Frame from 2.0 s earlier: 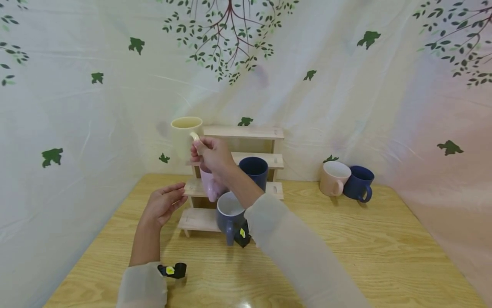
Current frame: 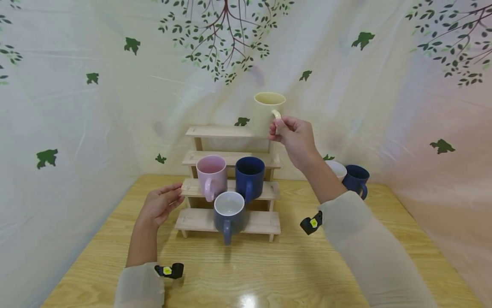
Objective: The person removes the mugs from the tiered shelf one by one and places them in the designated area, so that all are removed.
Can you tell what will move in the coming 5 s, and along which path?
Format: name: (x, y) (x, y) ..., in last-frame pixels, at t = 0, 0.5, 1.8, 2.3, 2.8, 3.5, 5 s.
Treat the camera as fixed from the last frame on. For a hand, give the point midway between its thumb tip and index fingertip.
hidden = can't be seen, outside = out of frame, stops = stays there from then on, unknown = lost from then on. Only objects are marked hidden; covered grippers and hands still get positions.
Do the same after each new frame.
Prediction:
pale yellow mug: (268, 113) (290, 116) (303, 155) (299, 169) (302, 174) stops
right hand: (273, 122) (293, 125) (306, 162) (302, 174) (304, 180) (306, 182) (308, 186)

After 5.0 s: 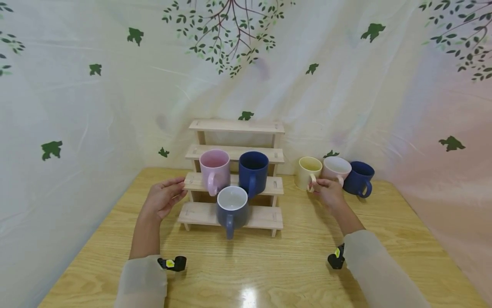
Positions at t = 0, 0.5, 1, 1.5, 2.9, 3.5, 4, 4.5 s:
right hand: (312, 182) (317, 182) (319, 178) (305, 181) (261, 191) (252, 190) stops

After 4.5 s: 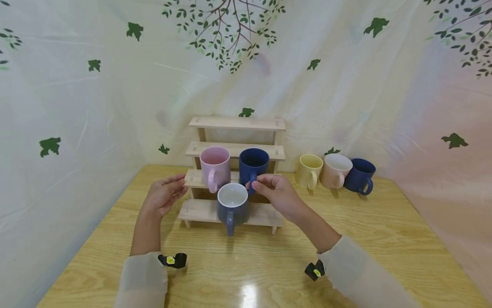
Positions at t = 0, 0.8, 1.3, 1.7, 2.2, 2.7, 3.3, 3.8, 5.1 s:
navy blue mug: (254, 169) (256, 169) (259, 170) (262, 171) (267, 173) (283, 174) (312, 168) (342, 167) (378, 188)
right hand: (252, 185) (260, 186) (268, 184) (276, 181) (285, 182) (304, 184) (333, 181) (360, 182) (393, 202)

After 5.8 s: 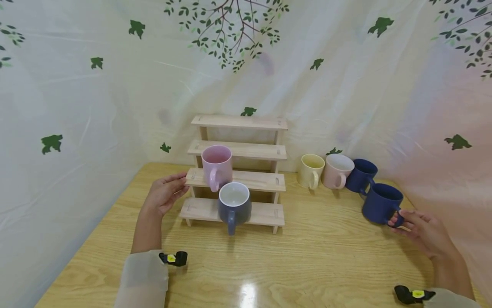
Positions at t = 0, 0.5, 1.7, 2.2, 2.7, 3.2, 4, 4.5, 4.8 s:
right hand: (400, 216) (401, 220) (398, 219) (401, 218) (402, 202) (378, 195) (317, 184) (285, 180) (263, 181)

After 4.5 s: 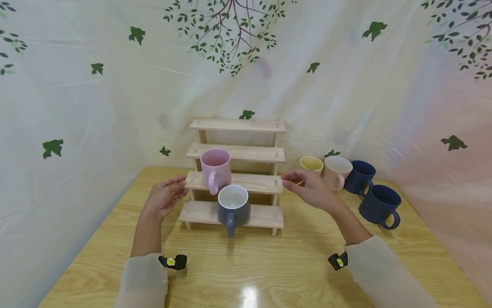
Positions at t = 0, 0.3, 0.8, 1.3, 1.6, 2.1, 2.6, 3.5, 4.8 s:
right hand: (283, 181) (262, 182) (234, 187) (219, 190) (216, 186) (212, 184) (212, 184) (210, 181) (227, 169)

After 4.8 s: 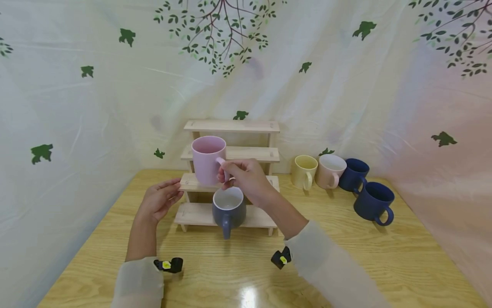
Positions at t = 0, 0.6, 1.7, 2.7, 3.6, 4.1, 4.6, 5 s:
pink mug: (209, 160) (240, 148) (302, 146) (340, 173) (347, 190) (349, 196) (348, 199) (348, 202)
right hand: (220, 170) (251, 160) (312, 159) (350, 185) (359, 198) (361, 201) (360, 203) (361, 215)

